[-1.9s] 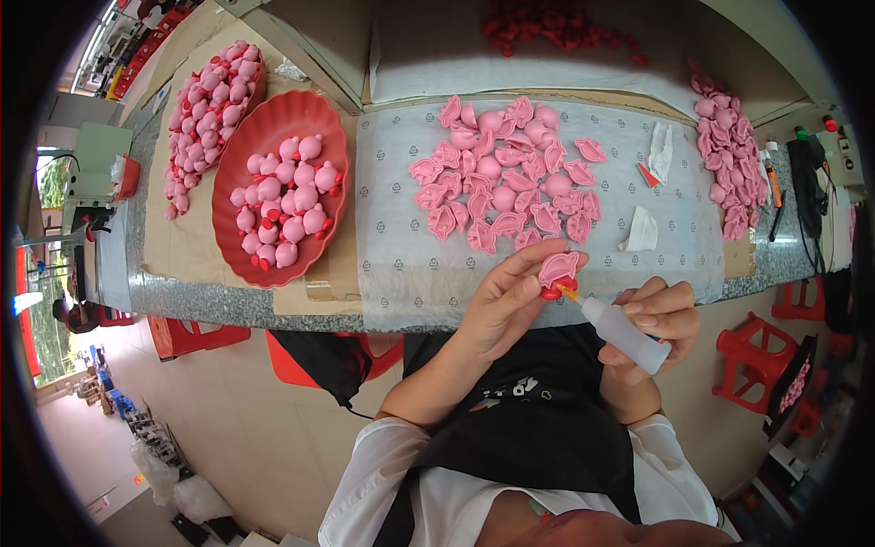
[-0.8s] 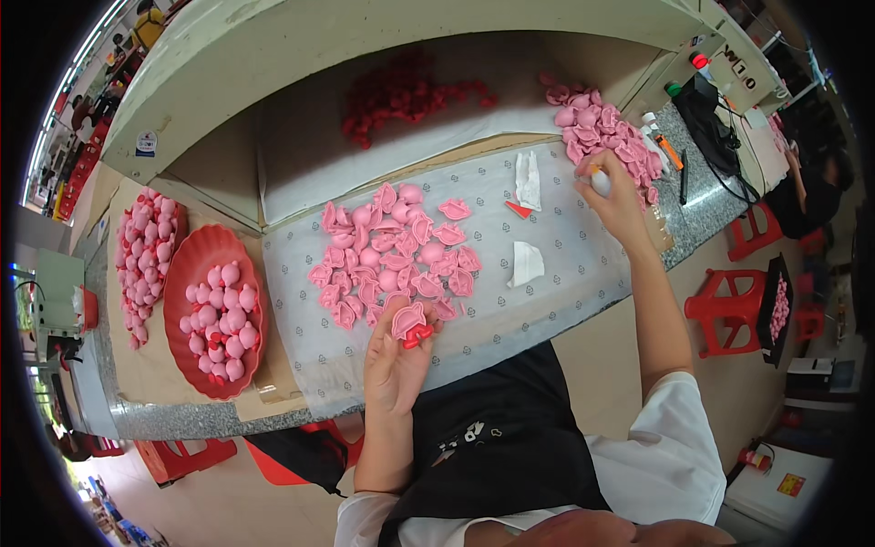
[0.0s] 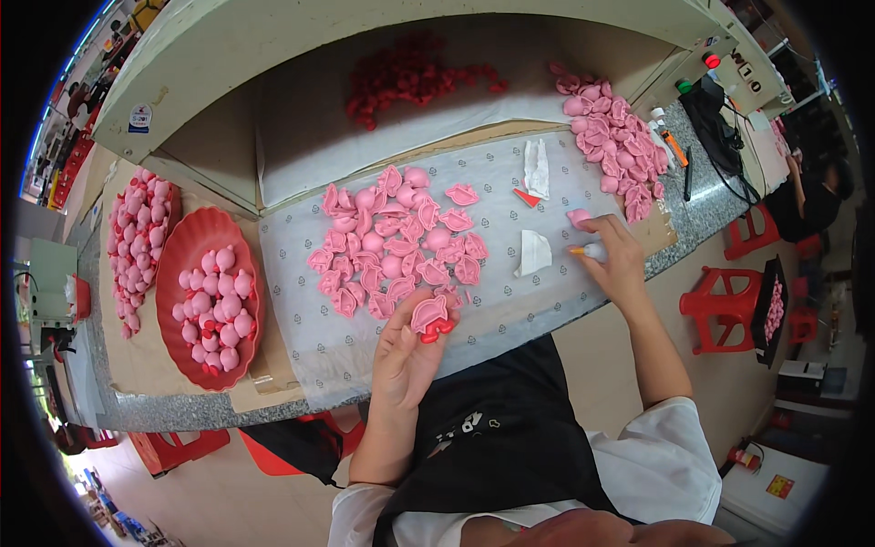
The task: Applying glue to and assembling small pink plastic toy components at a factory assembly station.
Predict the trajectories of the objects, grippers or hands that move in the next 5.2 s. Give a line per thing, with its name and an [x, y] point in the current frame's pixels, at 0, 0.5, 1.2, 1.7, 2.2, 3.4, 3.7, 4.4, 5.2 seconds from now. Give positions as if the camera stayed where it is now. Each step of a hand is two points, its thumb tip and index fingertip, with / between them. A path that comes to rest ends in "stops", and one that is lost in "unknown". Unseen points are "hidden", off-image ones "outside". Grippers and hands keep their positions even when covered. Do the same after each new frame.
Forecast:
translucent glue bottle with orange nozzle: [592, 252] [608, 237] [523, 322] [518, 321] [489, 302] [495, 334] [493, 340] [489, 339] [471, 316]
pink toy half with red feet: [431, 317] [448, 317] [461, 329] [467, 342] [453, 327] [452, 341] [447, 341] [429, 337] [400, 321]
rounded pink toy half shell: [578, 217] [580, 230] [472, 323] [473, 333] [452, 315] [454, 333] [448, 334] [432, 329] [406, 314]
left hand: [403, 332]/[421, 290] [420, 329]/[444, 290] [449, 336]/[461, 294] [461, 350]/[459, 291] [452, 344]/[456, 304] [443, 345]/[442, 331] [437, 347]/[437, 336] [411, 337]/[407, 324] [392, 337]/[385, 307]
right hand: [586, 245]/[593, 222] [593, 244]/[586, 221] [480, 346]/[474, 310] [484, 354]/[473, 315] [471, 316]/[447, 310] [448, 355]/[461, 320] [442, 360]/[457, 321] [433, 360]/[439, 324] [417, 336]/[420, 310]

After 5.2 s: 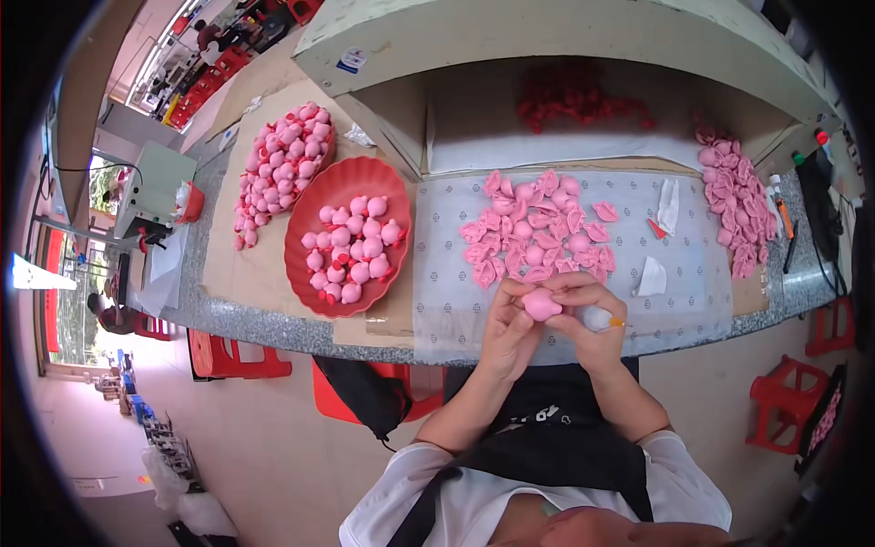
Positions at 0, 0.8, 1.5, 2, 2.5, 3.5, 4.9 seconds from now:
translucent glue bottle with orange nozzle: [596, 319] [614, 325] [666, 304] [601, 325] [607, 324] [652, 306] [683, 307]
pink toy half with red feet: [537, 306] [556, 327] [556, 312] [556, 317] [556, 321] [546, 310] [559, 305]
rounded pink toy half shell: [544, 302] [562, 323] [554, 306] hidden hidden [552, 306] [565, 303]
small white tissue piece: [652, 276] [652, 276] [645, 293] [561, 324] [574, 320] [619, 308] [664, 276]
left hand: [527, 317]/[526, 292] [572, 343]/[555, 309] [539, 309]/[561, 290] [545, 316]/[566, 300] [548, 313]/[572, 303] [565, 319]/[546, 293] [571, 320]/[567, 289]
right hand: [547, 323]/[558, 301] [576, 333]/[580, 320] [654, 302]/[656, 287] [567, 322]/[571, 307] [573, 328]/[576, 311] [616, 300]/[628, 294] [658, 296]/[673, 274]

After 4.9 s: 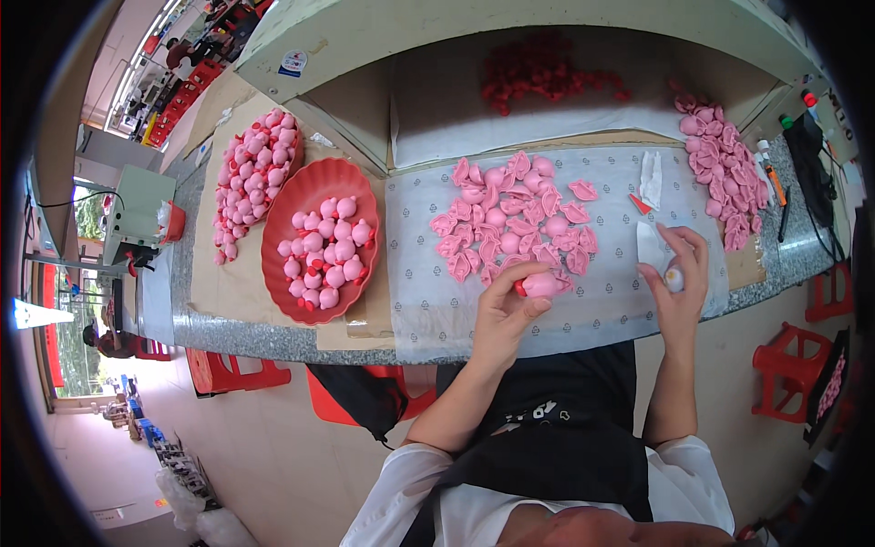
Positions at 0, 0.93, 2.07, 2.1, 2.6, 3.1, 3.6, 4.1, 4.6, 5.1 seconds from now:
translucent glue bottle with orange nozzle: [674, 278] [600, 315] [642, 99] [639, 98] [667, 171] [607, 303] [590, 322] [598, 307] [599, 330] [601, 362]
pink toy half with red feet: [536, 286] [546, 311] hidden hidden hidden hidden hidden hidden hidden hidden
rounded pink toy half shell: [543, 283] [551, 307] hidden hidden hidden hidden hidden hidden hidden hidden
hollow pink toy half shell: [574, 212] [574, 212] [574, 212] [574, 212] [562, 227] [555, 290] [542, 301] [552, 298] [559, 320] [565, 343]
red plastic toy feet piece: hidden hidden hidden hidden [631, 157] [570, 292] [558, 303] [570, 297] [572, 319] [569, 318]
left hand: [551, 301]/[543, 268] [556, 326]/[542, 285] [559, 220]/[559, 190] [566, 217]/[564, 189] [566, 233]/[564, 218] [549, 297]/[545, 280] [538, 308]/[534, 297] [550, 297]/[546, 298] [562, 313]/[542, 311] [572, 350]/[542, 335]
right hand: [645, 268]/[659, 243] [557, 323]/[563, 312] [642, 111]/[636, 91] [639, 109]/[633, 88] [636, 177]/[634, 152] [567, 307]/[573, 280] [550, 317]/[554, 288] [558, 312]/[558, 293] [556, 330]/[566, 314] [562, 350]/[571, 331]

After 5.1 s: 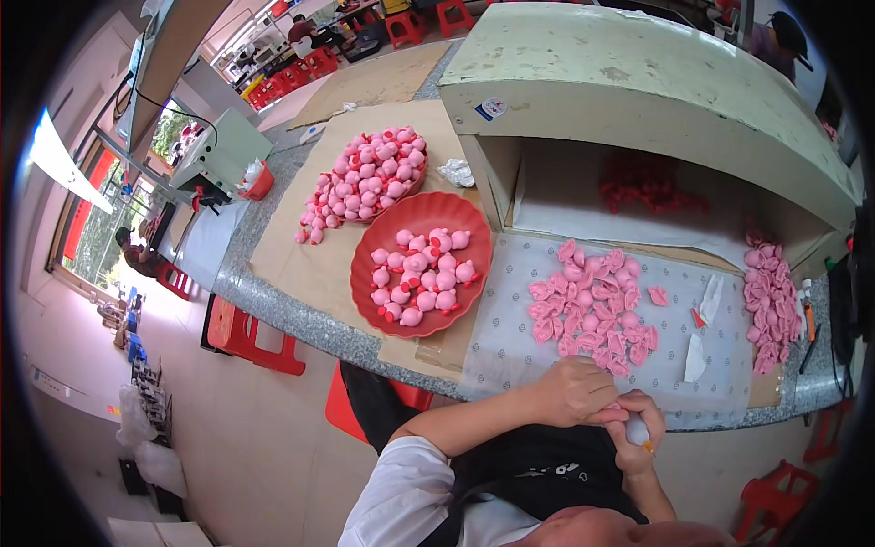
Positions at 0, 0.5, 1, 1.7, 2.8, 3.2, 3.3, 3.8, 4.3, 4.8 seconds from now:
translucent glue bottle with orange nozzle: [637, 432] [653, 377] [667, 383] [665, 419] [651, 424] [653, 425] [651, 425] [653, 424] [662, 418] [666, 416]
hollow pink toy half shell: [614, 410] [620, 370] [604, 356] [614, 380] stops
red plastic toy feet piece: [622, 390] [620, 388] [604, 371] [607, 394] stops
left hand: [619, 416]/[600, 398] [603, 386]/[616, 357] [590, 364]/[605, 335] [595, 380]/[620, 361] [600, 385]/[624, 368] [600, 386]/[623, 368] [600, 387]/[623, 369] [603, 389]/[625, 371] [596, 388]/[621, 368] [595, 384]/[620, 363]
right hand: [608, 416]/[620, 401] [625, 379]/[631, 371] [648, 393]/[664, 364] [641, 435]/[688, 407] [618, 445]/[664, 417] [618, 444]/[665, 418] [616, 444]/[661, 418] [618, 440]/[664, 417] [630, 430]/[672, 412] [636, 429]/[678, 412]

